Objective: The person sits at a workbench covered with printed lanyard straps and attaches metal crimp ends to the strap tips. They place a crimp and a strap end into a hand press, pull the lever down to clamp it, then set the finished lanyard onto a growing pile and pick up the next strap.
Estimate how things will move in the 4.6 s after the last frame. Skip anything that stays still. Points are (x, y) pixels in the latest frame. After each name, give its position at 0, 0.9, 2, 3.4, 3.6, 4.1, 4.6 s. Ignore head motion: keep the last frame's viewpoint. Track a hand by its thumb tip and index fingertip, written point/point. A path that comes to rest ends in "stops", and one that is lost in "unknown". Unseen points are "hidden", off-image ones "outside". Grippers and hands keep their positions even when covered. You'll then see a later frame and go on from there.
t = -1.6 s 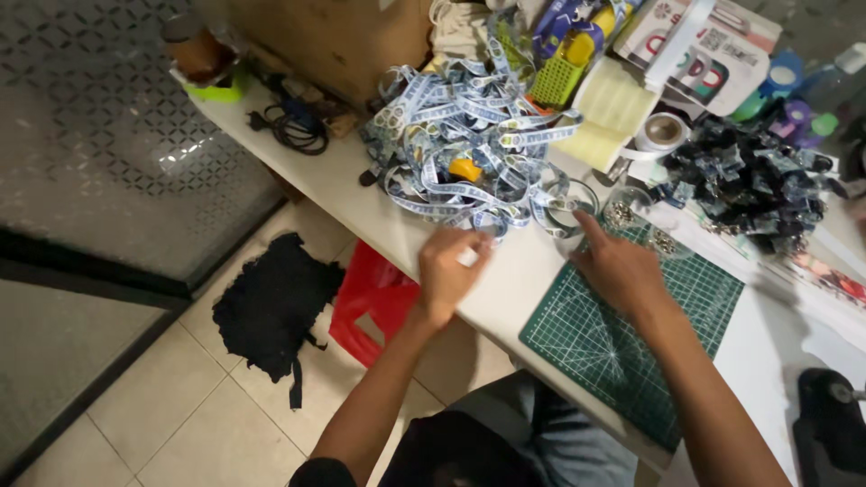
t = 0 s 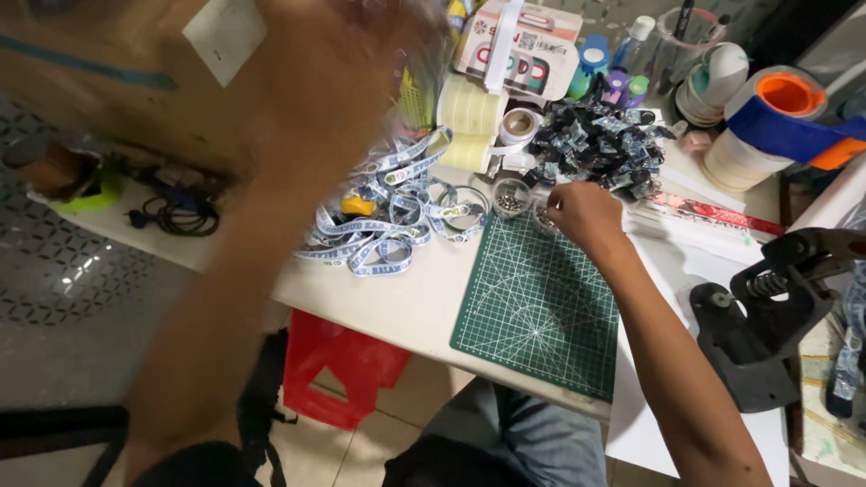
blue printed lanyard with black buckle: hidden (443, 301) (452, 294) (463, 294) (470, 296) (451, 296) (486, 290)
left hand: (402, 26)/outside (531, 274)/(530, 259) (543, 291)/(542, 274) (563, 297)/(562, 290) (565, 302)/(564, 297) (518, 290)/(514, 273) (460, 270)/(460, 253)
right hand: (553, 213)/(553, 209) (555, 289)/(550, 284) (552, 291)/(549, 290) (578, 295)/(572, 294) (581, 304)/(577, 307) (547, 274)/(538, 270) (511, 198)/(516, 195)

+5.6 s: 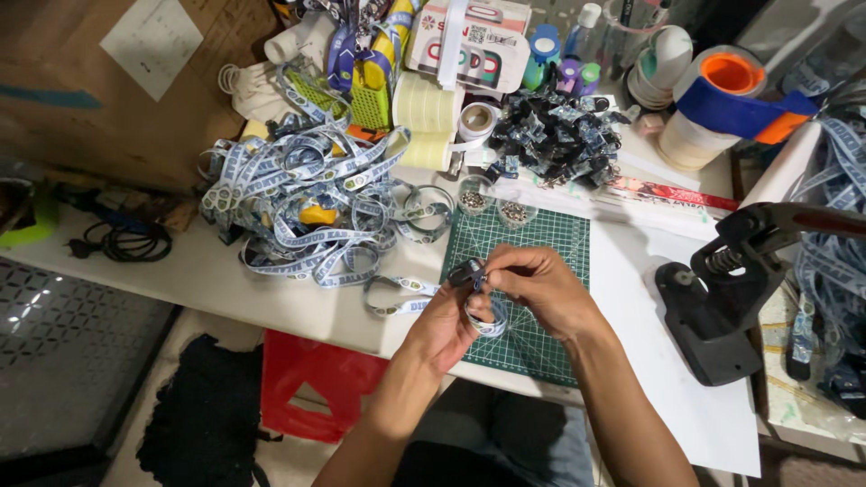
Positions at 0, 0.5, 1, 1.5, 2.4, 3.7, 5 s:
blue printed lanyard with black buckle: (426, 294) (424, 296) (431, 299) (509, 291) (514, 293) (515, 290) (543, 283)
red and metal hand press lever: (825, 221) (825, 221) (825, 221) (825, 221) (825, 221) (825, 221) outside
left hand: (472, 278)/(478, 275) (482, 291)/(489, 292) (514, 286)/(522, 280) (673, 239)/(671, 234) (693, 274)/(695, 266) (689, 298)/(687, 285) outside
right hand: (490, 277)/(487, 277) (500, 290)/(497, 286) (540, 286)/(538, 287) (816, 242)/(803, 235) (737, 258)/(729, 257) (782, 263)/(763, 277) (840, 345)/(852, 350)

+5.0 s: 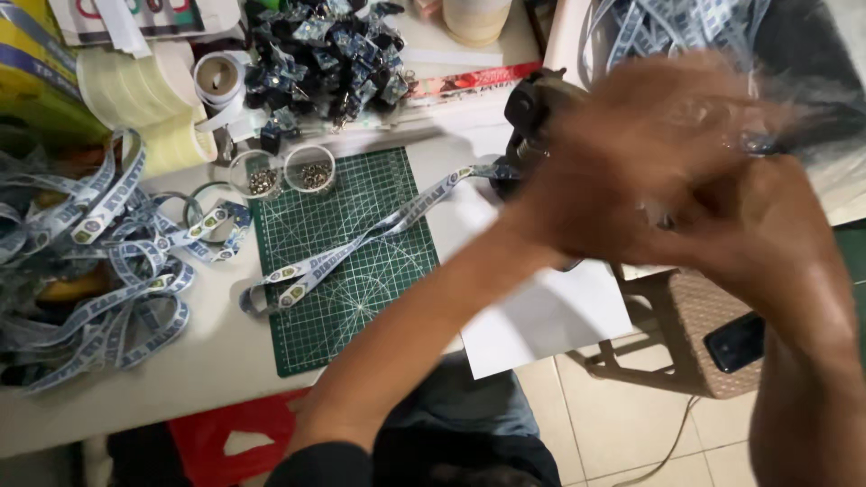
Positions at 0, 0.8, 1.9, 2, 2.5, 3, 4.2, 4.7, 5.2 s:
blue printed lanyard with black buckle: (386, 227) (386, 227) (305, 280) (304, 288) (289, 295) (316, 294) hidden hidden hidden
red and metal hand press lever: (649, 135) (643, 96) (706, 30) stops
left hand: (724, 250)/(733, 137) (457, 108)/(461, 83) (395, 173)/(404, 161) (400, 184)/(410, 176) (407, 241)/(412, 239) (429, 275)/(436, 272) outside (240, 261)/(226, 257) (265, 267)/(243, 274)
right hand: (642, 189)/(658, 185) (653, 123)/(641, 84) (615, 46)/outside (543, 127)/(536, 53) (477, 238)/(458, 208) (487, 298)/(486, 288) unknown

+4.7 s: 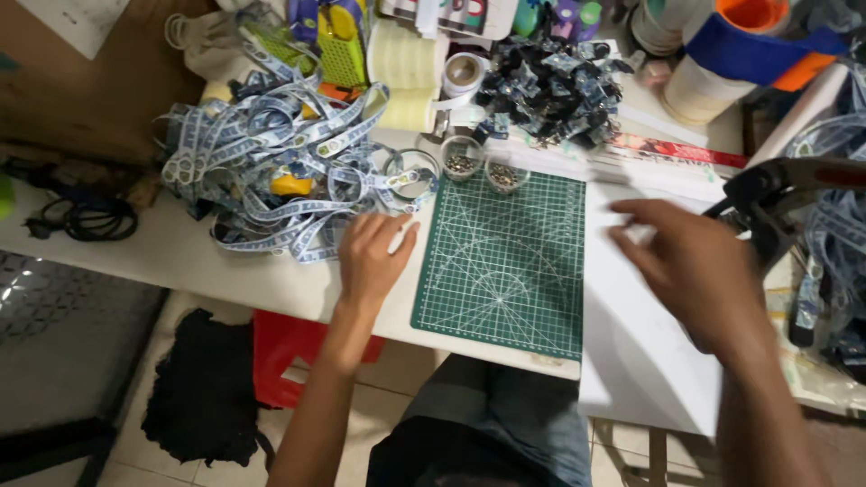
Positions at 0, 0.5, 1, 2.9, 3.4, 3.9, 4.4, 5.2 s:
blue printed lanyard with black buckle: hidden hidden hidden hidden (408, 228) (442, 256) (444, 266) (449, 271)
left hand: (413, 224)/(406, 216) (435, 237)/(413, 235) (428, 222)/(408, 229) unknown
right hand: (618, 243)/(625, 222) (517, 171)/(515, 173) (512, 168)/(516, 166) (503, 220)/(499, 219) (588, 185)/(579, 183) (570, 288)/(564, 280) (562, 282)/(556, 278) (553, 287)/(551, 283)

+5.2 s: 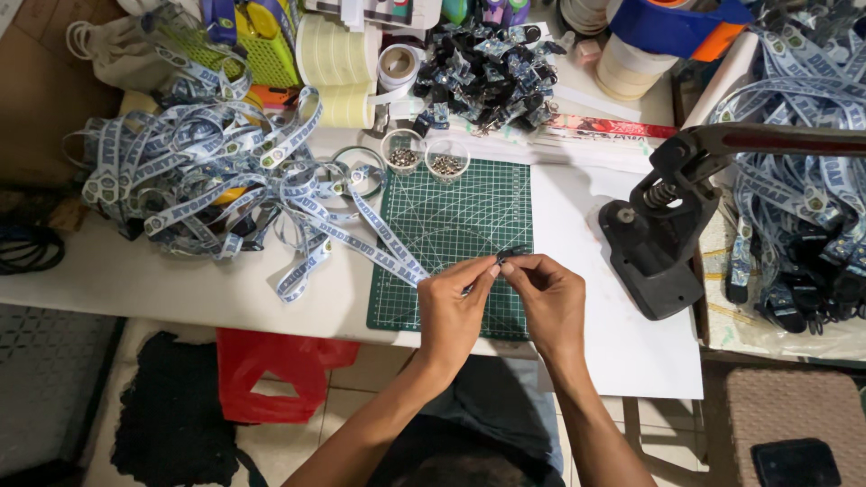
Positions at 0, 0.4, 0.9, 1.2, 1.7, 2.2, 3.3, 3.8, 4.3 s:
blue printed lanyard with black buckle: (402, 264) (400, 260) (403, 258) (404, 259) (331, 229) (332, 220) (375, 261) (390, 262) (395, 263)
left hand: (495, 267)/(492, 253) (502, 265)/(498, 253) (502, 267)/(502, 255) (500, 267)/(497, 256) (348, 228)/(338, 214) (391, 253)/(390, 239) (469, 261)/(471, 239) (481, 268)/(476, 237) (481, 272)/(476, 242)
right hand: (507, 268)/(505, 265) (512, 265)/(519, 236) (513, 268)/(511, 257) (510, 260)/(507, 252) (419, 155)/(417, 149) (411, 144)/(416, 144) (501, 262)/(496, 257) (494, 269)/(491, 264) (490, 269)/(489, 256)

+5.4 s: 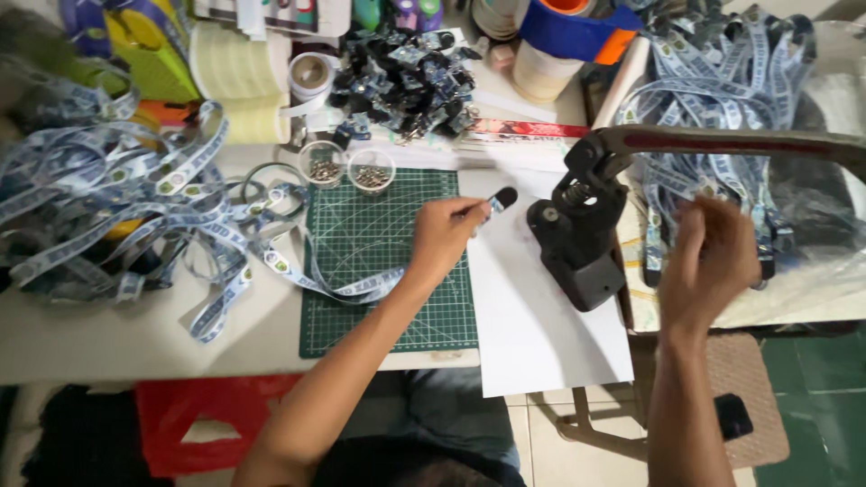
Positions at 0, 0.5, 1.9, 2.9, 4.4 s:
blue printed lanyard with black buckle: (368, 287) (402, 260) (406, 262) (404, 262) (429, 242)
red and metal hand press lever: (741, 143) (741, 143) (741, 143) (721, 160) (691, 197)
left hand: (489, 210)/(490, 205) (550, 202)/(548, 201) (554, 225)/(555, 212) (557, 230)/(554, 219) (802, 301)/(799, 259)
right hand: (682, 213)/(681, 206) (583, 207)/(578, 195) (580, 203)/(571, 193) (729, 146)/(736, 157) (668, 251)/(670, 236)

